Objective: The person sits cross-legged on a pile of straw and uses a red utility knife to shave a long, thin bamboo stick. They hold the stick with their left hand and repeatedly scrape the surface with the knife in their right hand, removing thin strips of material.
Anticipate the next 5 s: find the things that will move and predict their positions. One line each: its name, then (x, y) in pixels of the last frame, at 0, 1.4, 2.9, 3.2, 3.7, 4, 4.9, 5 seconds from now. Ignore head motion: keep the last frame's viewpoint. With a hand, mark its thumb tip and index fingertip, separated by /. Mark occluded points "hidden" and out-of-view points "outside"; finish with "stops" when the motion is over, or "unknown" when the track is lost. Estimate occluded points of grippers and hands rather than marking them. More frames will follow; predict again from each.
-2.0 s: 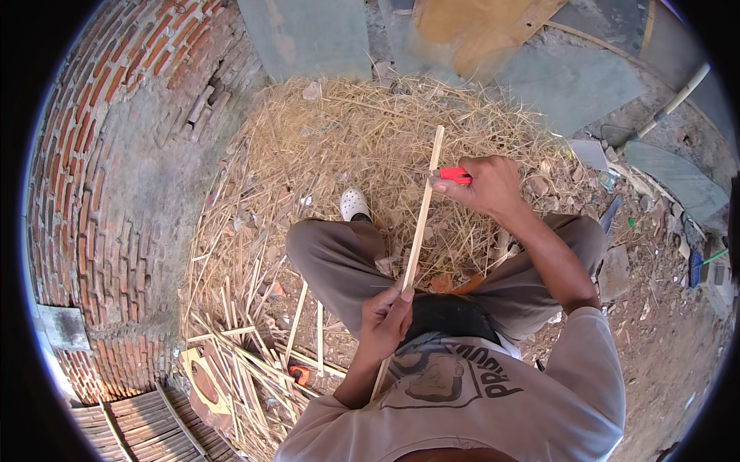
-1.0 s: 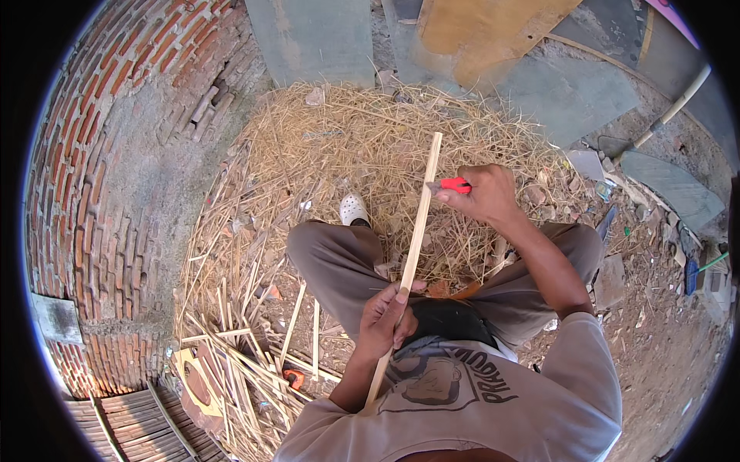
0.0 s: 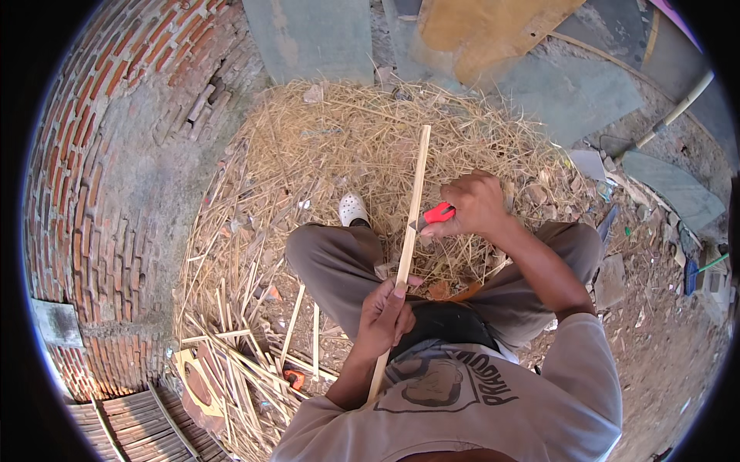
long thin bamboo stick: (406, 261) (409, 265) (408, 265) (428, 271) (404, 266) (406, 267) (403, 278) (398, 276)
red utility knife: (438, 214) (454, 186) (450, 184) (483, 137) (439, 221) (442, 204) (494, 130) (462, 176)
left hand: (396, 285)/(419, 283) (400, 296)/(417, 285) (404, 295)/(417, 282) (418, 314)/(433, 304) (401, 298)/(412, 283) (405, 297)/(416, 282) (399, 310)/(415, 300) (394, 302)/(410, 293)
right hand: (424, 237)/(460, 208) (435, 203)/(468, 189) (433, 203)/(467, 189) (466, 141)/(494, 152) (424, 240)/(456, 220) (427, 221)/(460, 205) (475, 133)/(498, 152) (446, 181)/(472, 180)

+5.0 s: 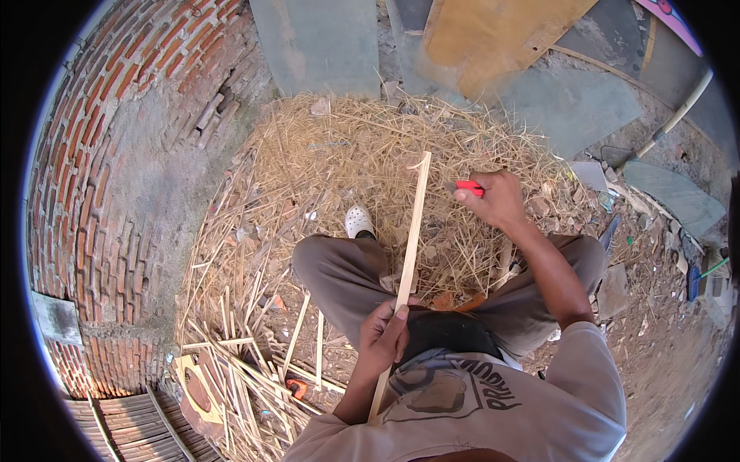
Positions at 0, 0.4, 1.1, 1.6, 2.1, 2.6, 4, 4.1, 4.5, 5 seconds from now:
long thin bamboo stick: (406, 283) (415, 273) (420, 281) (419, 279) (415, 281) (465, 306) (422, 217) (424, 218) (425, 223) (428, 222)
red utility knife: (468, 187) (452, 222) (475, 173) (460, 217) (454, 204) (519, 132) (434, 235) (437, 233) (442, 205) (447, 229)
left hand: (401, 308)/(417, 300) (410, 306)/(423, 294) (420, 316)/(428, 304) (417, 311)/(424, 297) (416, 312)/(421, 301) (439, 338)/(449, 330) (403, 297)/(416, 299) (409, 299)/(417, 300) (417, 311)/(416, 310) (413, 312)/(417, 312)
right hand: (452, 192)/(477, 191) (435, 242)/(467, 222) (458, 177)/(487, 177) (443, 230)/(470, 215) (439, 219)/(468, 207) (497, 123)/(514, 154) (421, 254)/(452, 235) (423, 252)/(456, 232) (434, 212)/(467, 200) (435, 241)/(466, 223)

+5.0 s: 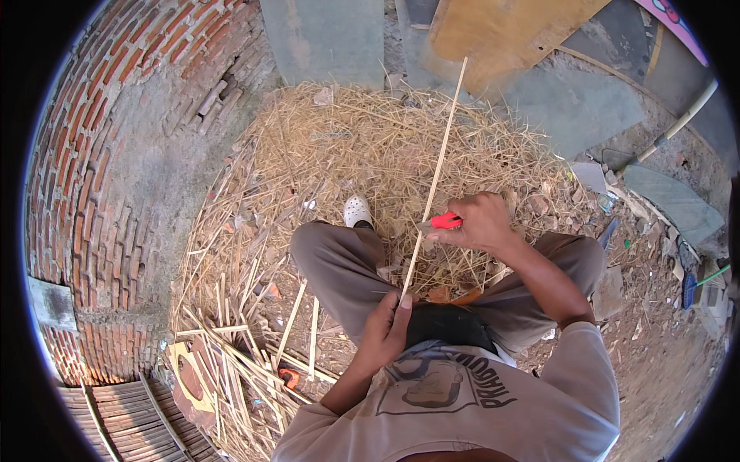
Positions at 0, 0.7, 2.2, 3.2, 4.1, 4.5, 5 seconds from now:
long thin bamboo stick: (427, 213) (431, 257) (416, 219) (419, 208) (431, 210) (446, 224) (432, 209)
red utility knife: (445, 221) (510, 127) (441, 220) (446, 218) (465, 190) (482, 166) (449, 212)
left hand: (408, 302)/(413, 303) (408, 321)/(415, 320) (408, 303)/(411, 320) (415, 301)/(410, 310) (413, 294)/(411, 260) (418, 308)/(419, 274) (416, 288)/(421, 259)
right hand: (433, 231)/(464, 215) (484, 132)/(505, 146) (426, 241)/(461, 220) (430, 239)/(467, 215) (442, 217)/(475, 202) (454, 189)/(486, 183) (433, 232)/(469, 208)

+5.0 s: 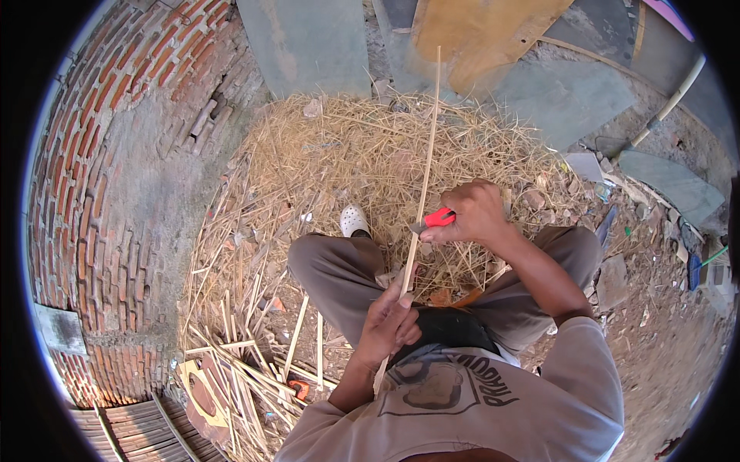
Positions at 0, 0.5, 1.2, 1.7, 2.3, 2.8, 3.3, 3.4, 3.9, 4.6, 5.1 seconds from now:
long thin bamboo stick: (420, 217) (428, 240) (416, 233) (413, 231) (424, 247) (418, 228) (418, 227) (417, 229) (432, 257) (415, 232) (446, 251)
red utility knife: (438, 218) (463, 173) (445, 221) (449, 197) (497, 145) (443, 219) (448, 194) (449, 189) (527, 121) (443, 194) (503, 131)
left hand: (408, 296)/(413, 267) (403, 329)/(410, 298) (404, 318)/(398, 284) (402, 318)/(396, 285) (405, 332)/(404, 299) (406, 318)/(401, 286) (407, 315)/(399, 284) (406, 318)/(398, 285) (401, 339)/(401, 309) (409, 307)/(400, 274) (413, 338)/(410, 306)
right hand: (423, 239)/(458, 213) (448, 173)/(475, 173) (427, 244)/(461, 221) (432, 213)/(465, 201) (476, 148)/(498, 160) (428, 232)/(461, 215) (430, 213)/(462, 192) (434, 204)/(465, 186) (503, 114)/(519, 137) (424, 216)/(454, 203) (478, 133)/(495, 151)

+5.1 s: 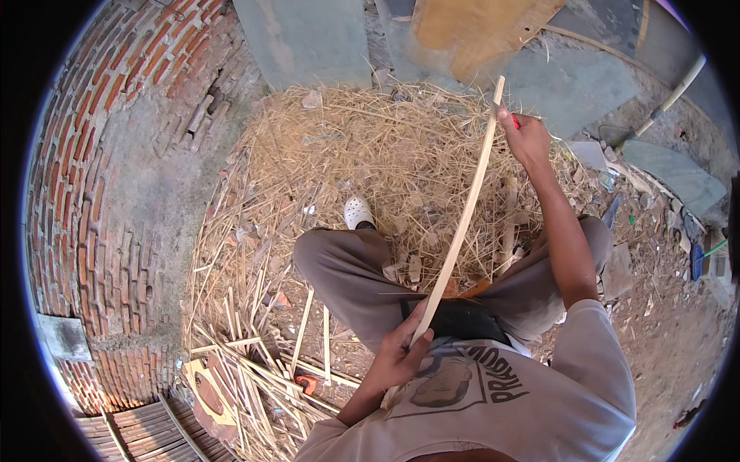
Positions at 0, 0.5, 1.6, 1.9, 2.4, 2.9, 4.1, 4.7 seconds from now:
long thin bamboo stick: (458, 243) (432, 219) (455, 254) (429, 223) (437, 225) (448, 236) (436, 215) (438, 227)
red utility knife: (512, 119) (462, 192) (544, 115) (457, 218) (463, 205) (495, 143) (469, 193) (470, 193)
left hand: (426, 332)/(423, 299) (420, 307)/(416, 271) (411, 350)/(413, 318) (413, 321)/(410, 286) (419, 317)/(416, 281) (419, 335)/(422, 299) (417, 317)/(413, 283) (418, 325)/(416, 291)
right hand: (487, 121)/(504, 140) (443, 209)/(474, 197) (519, 112)/(533, 131) (442, 230)/(468, 209) (443, 225)/(475, 202) (475, 148)/(502, 150) (449, 214)/(484, 197) (449, 212)/(481, 193)

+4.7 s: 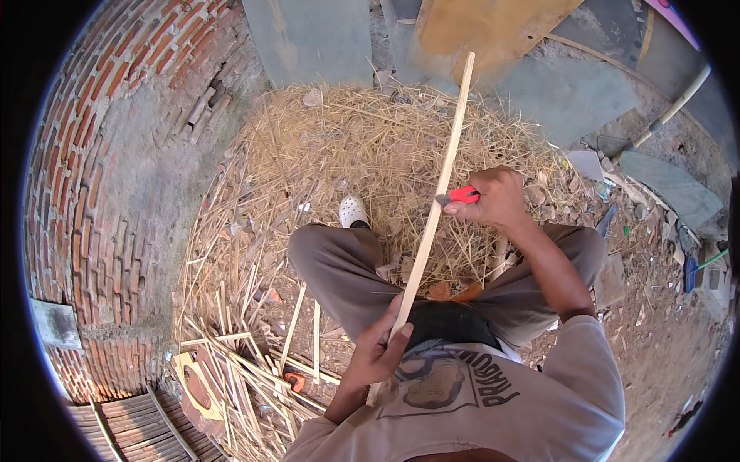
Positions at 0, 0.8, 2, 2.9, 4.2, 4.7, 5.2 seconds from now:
long thin bamboo stick: (431, 228) (433, 236) (417, 217) (408, 230) (421, 225) (423, 223) (437, 247)
red utility knife: (464, 195) (481, 164) (436, 209) (437, 221) (437, 222) (441, 218) (491, 136)
left hand: (408, 325)/(407, 291) (404, 330)/(403, 297) (411, 274)/(410, 251) (395, 285)/(410, 265) (410, 286)/(419, 262) (411, 287)/(419, 265) (412, 316)/(424, 294)
right hand: (442, 214)/(475, 197) (462, 165)/(473, 184) (421, 227)/(455, 205) (420, 241)/(453, 221) (421, 241)/(454, 221) (424, 237)/(460, 219) (468, 141)/(495, 153)

